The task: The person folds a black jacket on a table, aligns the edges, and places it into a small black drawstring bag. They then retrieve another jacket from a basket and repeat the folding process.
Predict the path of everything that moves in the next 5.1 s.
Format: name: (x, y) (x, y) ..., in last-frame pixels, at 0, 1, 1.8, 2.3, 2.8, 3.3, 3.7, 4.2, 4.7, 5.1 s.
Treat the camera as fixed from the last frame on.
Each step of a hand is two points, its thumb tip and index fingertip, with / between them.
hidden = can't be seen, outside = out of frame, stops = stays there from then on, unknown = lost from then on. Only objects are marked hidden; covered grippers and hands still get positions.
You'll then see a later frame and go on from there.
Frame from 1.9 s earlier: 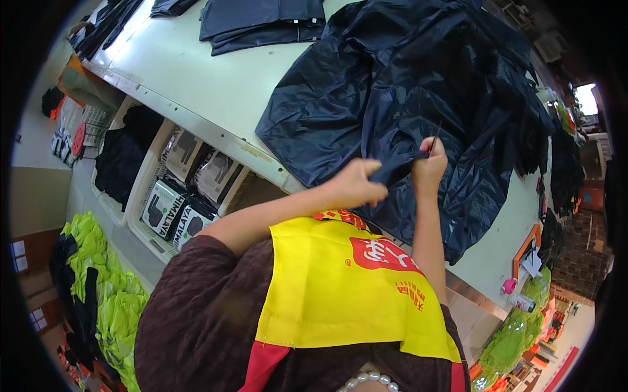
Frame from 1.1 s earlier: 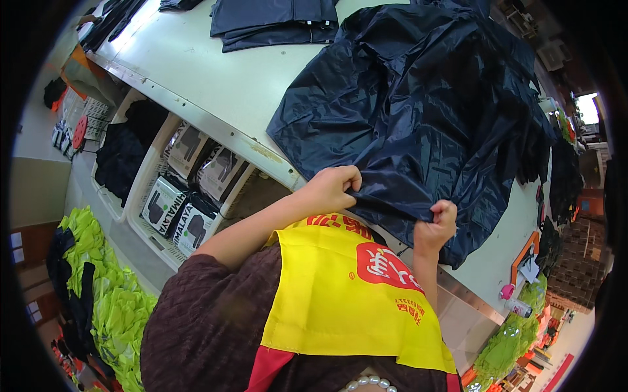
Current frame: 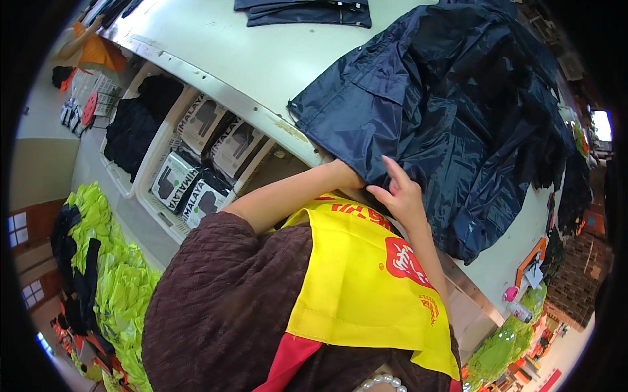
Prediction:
black jacket: (437, 122) (438, 136) (452, 139) (459, 151) (458, 151) (459, 147) (473, 149) (486, 157) (481, 154) (506, 172)
small pink thread snips: (452, 219) (435, 196) (479, 237) (491, 239) (514, 245) (511, 243) (509, 242) (515, 259) (499, 269) (507, 271)
left hand: (375, 179)/(384, 170) (246, 79)/(247, 82) (454, 209)/(463, 196) (456, 203)/(449, 208) (456, 191)/(452, 200) (434, 231)/(437, 219) (436, 202)/(437, 199) (425, 193)/(435, 196) (359, 79)/(372, 56) (486, 224)/(478, 211)
right hand: (375, 187)/(384, 160) (380, 192)/(383, 176) (455, 227)/(458, 224) (467, 228)/(466, 219) (455, 221)/(467, 210) (445, 221)/(439, 224) (448, 209)/(455, 210) (454, 226)/(462, 231) (472, 246)/(468, 255) (465, 250)/(471, 251)

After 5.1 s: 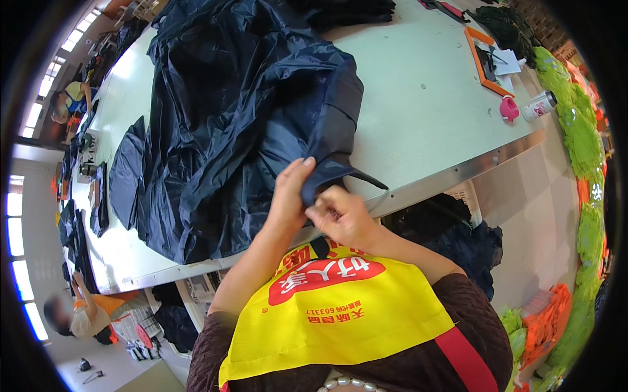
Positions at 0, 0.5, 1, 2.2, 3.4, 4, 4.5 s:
black jacket: (245, 127) (232, 158) (221, 146) (208, 248) (207, 160) (221, 158) (224, 169)
small pink thread snips: (386, 155) (337, 171) (384, 137) (442, 121) stops
left hand: (307, 165)/(308, 157) (290, 166)/(271, 157) (235, 226)/(239, 214) (253, 311)/(242, 295) (113, 152)/(104, 146) (195, 196)/(190, 190) (169, 233)/(166, 238)
right hand: (313, 213)/(321, 204) (334, 176)/(322, 180) (388, 142)/(391, 137) (244, 245)/(238, 232) (194, 40)/(199, 37) (321, 130)/(323, 125) (319, 161)/(315, 157)

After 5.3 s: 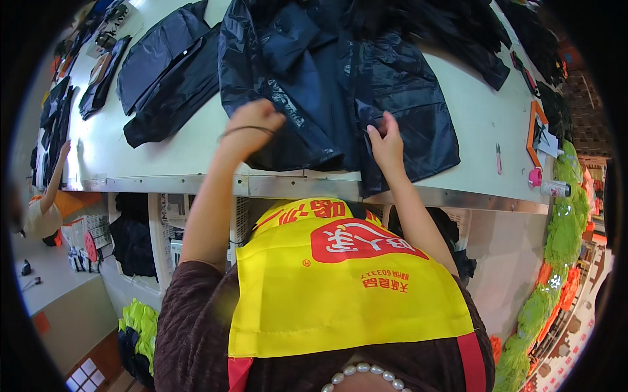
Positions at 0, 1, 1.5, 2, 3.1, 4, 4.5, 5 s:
black jacket: (329, 88) (327, 103) (327, 103) (330, 103) (329, 102) (323, 106) (321, 101) (313, 99)
left hand: (278, 120)/(269, 121) (299, 162)/(263, 116) (347, 145)/(346, 151) (347, 127)/(346, 140) (357, 120)/(356, 130) (362, 152)/(356, 158) (355, 172)/(347, 164) (341, 188)/(336, 181)
right hand: (370, 124)/(375, 113) (355, 157)/(361, 143) (350, 157)/(355, 152) (356, 167)/(357, 167) (366, 158)/(365, 159) (368, 164)/(368, 164) (433, 127)/(427, 133) (341, 139)/(348, 133)

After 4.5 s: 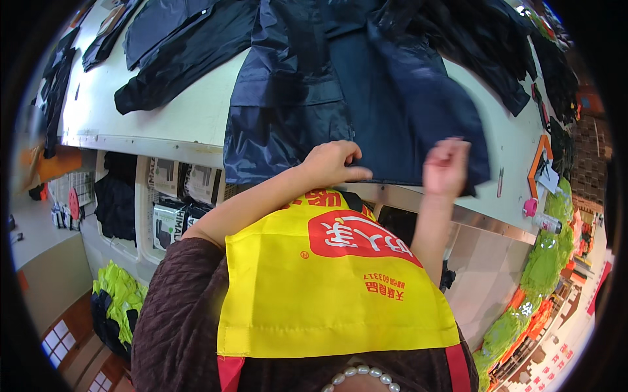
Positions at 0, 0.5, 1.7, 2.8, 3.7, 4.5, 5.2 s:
black jacket: (343, 88) (334, 84) (343, 82) (335, 87) (345, 73) (307, 73) (285, 75)
left hand: (363, 168)/(356, 158) (348, 182)/(343, 174) (340, 129)/(345, 132) (355, 142)/(353, 138) (340, 145)/(336, 132) (217, 125)/(213, 108) (176, 105)/(170, 100)
right hand: (453, 142)/(446, 146) (354, 130)/(361, 125) (370, 138)/(367, 136) (370, 137)/(363, 150) (357, 159)/(355, 142) (445, 123)/(452, 111) (467, 218)/(471, 214)

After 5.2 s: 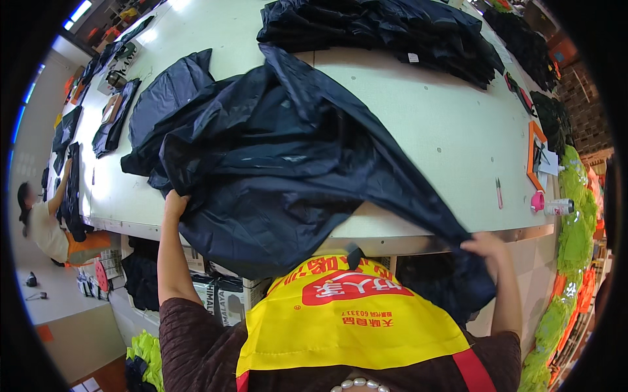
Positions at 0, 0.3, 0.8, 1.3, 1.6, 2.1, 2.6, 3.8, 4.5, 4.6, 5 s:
black jacket: (275, 162) (285, 166) (290, 158) (315, 168) (302, 166) (273, 182) (279, 165) (308, 168) (314, 142) (314, 145) (316, 147)
left hand: (189, 195)/(184, 191) (202, 191)/(196, 190) (194, 182)/(193, 185) (207, 186)/(205, 191) (203, 179)/(203, 191) (203, 179)/(210, 185) (196, 179)/(204, 184) (190, 143)/(191, 158) (200, 106)/(185, 110) (277, 112)/(270, 98) (349, 135)/(348, 130)
right hand: (469, 244)/(473, 237) (367, 135)/(373, 127) (352, 105)/(359, 96) (455, 126)/(452, 119) (363, 125)/(349, 115) (322, 161)/(320, 156) (222, 198)/(225, 197) (413, 112)/(403, 104) (403, 89)/(398, 78) (377, 126)/(373, 107) (410, 114)/(405, 112)

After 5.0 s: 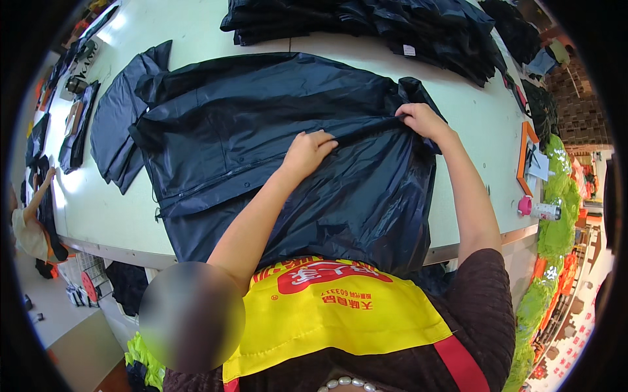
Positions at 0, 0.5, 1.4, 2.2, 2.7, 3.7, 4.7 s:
black jacket: (294, 157) (309, 150) (306, 151) (243, 169) (245, 169) (275, 162) (272, 214)
left hand: (333, 145)/(331, 137) (324, 133)/(319, 129) (319, 137)/(313, 132) (188, 209)/(185, 205) (167, 195)/(168, 192) (166, 193)/(161, 195) (206, 330)/(203, 312)
right hand: (403, 117)/(397, 113) (389, 117)/(387, 117) (393, 121)/(399, 120) (261, 173)/(246, 159) (257, 160)/(261, 154) (269, 164)/(267, 152) (330, 220)/(333, 207)

